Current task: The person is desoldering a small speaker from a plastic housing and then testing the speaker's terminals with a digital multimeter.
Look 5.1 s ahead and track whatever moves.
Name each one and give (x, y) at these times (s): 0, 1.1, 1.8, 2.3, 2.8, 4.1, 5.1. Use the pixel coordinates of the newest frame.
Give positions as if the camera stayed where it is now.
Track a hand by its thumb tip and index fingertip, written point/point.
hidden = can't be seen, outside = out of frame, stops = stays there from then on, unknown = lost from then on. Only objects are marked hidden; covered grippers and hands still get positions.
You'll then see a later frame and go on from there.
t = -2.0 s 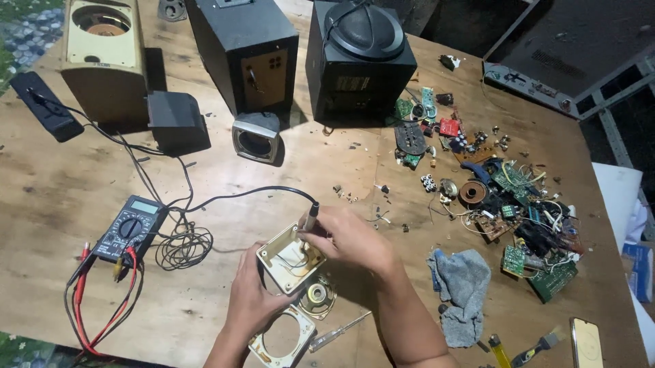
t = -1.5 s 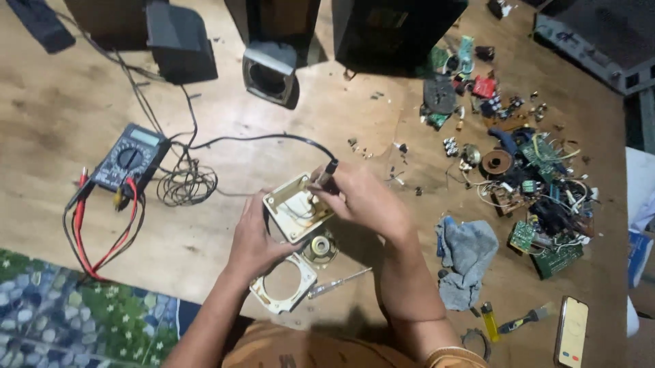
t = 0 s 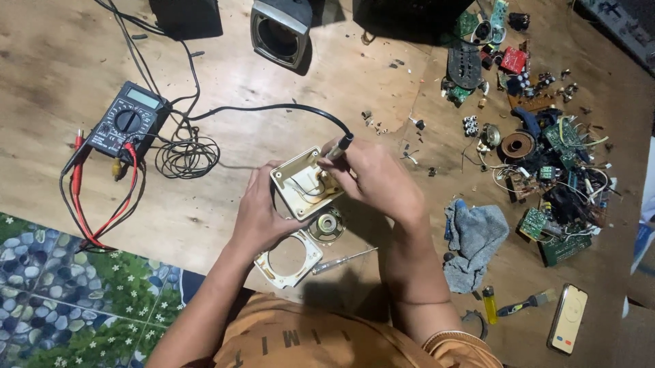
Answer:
right hand: (324, 167)/(327, 157) (327, 170)/(334, 161) (328, 172)/(330, 162) (328, 173)/(329, 165) (329, 174)/(330, 163) (330, 169)/(336, 158) (331, 178)/(334, 171)

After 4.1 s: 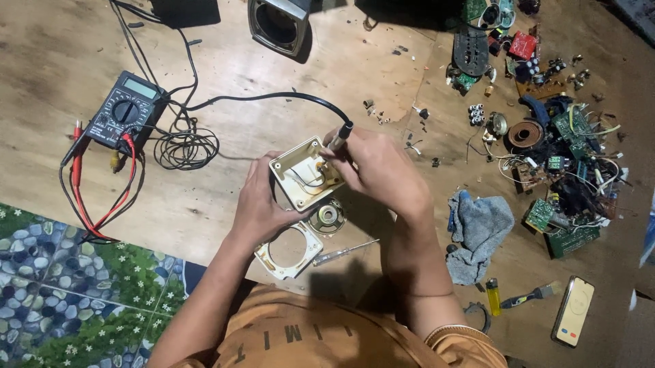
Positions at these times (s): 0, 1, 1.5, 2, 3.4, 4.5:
soldering iron: (336, 142) (331, 149) (332, 146) (335, 146) (323, 151) (332, 147)
right hand: (330, 160)/(335, 149) (330, 169)/(333, 162) (327, 166)/(332, 157) (327, 157)/(339, 156) (322, 169)/(329, 164) (324, 159)/(327, 151)

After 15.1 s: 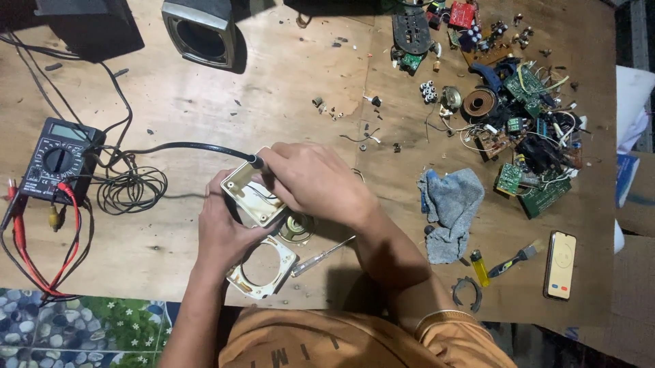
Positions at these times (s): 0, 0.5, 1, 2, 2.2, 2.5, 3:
soldering iron: (264, 171) (267, 166) (267, 166) (261, 171) (254, 170) (240, 175) (232, 189)
right hand: (273, 177)/(272, 172) (275, 171)/(277, 169) (276, 170)/(275, 168) (279, 179)/(277, 168) (272, 175)/(275, 170) (261, 172)/(264, 169) (260, 178)/(254, 172)

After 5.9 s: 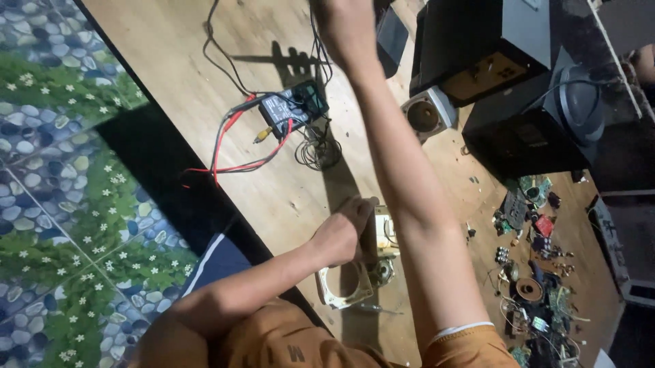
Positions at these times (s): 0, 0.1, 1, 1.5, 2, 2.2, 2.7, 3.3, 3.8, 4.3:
cream plastic speaker housing box: (383, 231) (377, 236) (391, 225) (400, 226) (391, 236) (392, 239) (394, 223) (378, 172) (377, 165) (377, 165)
small round speaker driver: (384, 270) (384, 270) (384, 270) (384, 270) (384, 270) (384, 270) (395, 270) (388, 268) (395, 265) (396, 261)
left hand: (379, 261)/(374, 205) (376, 259)/(373, 210) (374, 254)/(375, 199) (387, 265)/(384, 196) (374, 276)/(384, 192) (367, 271)/(402, 198) (379, 255)/(397, 196) (385, 203)/(366, 143) (370, 229)/(370, 213) (352, 258)/(358, 228)

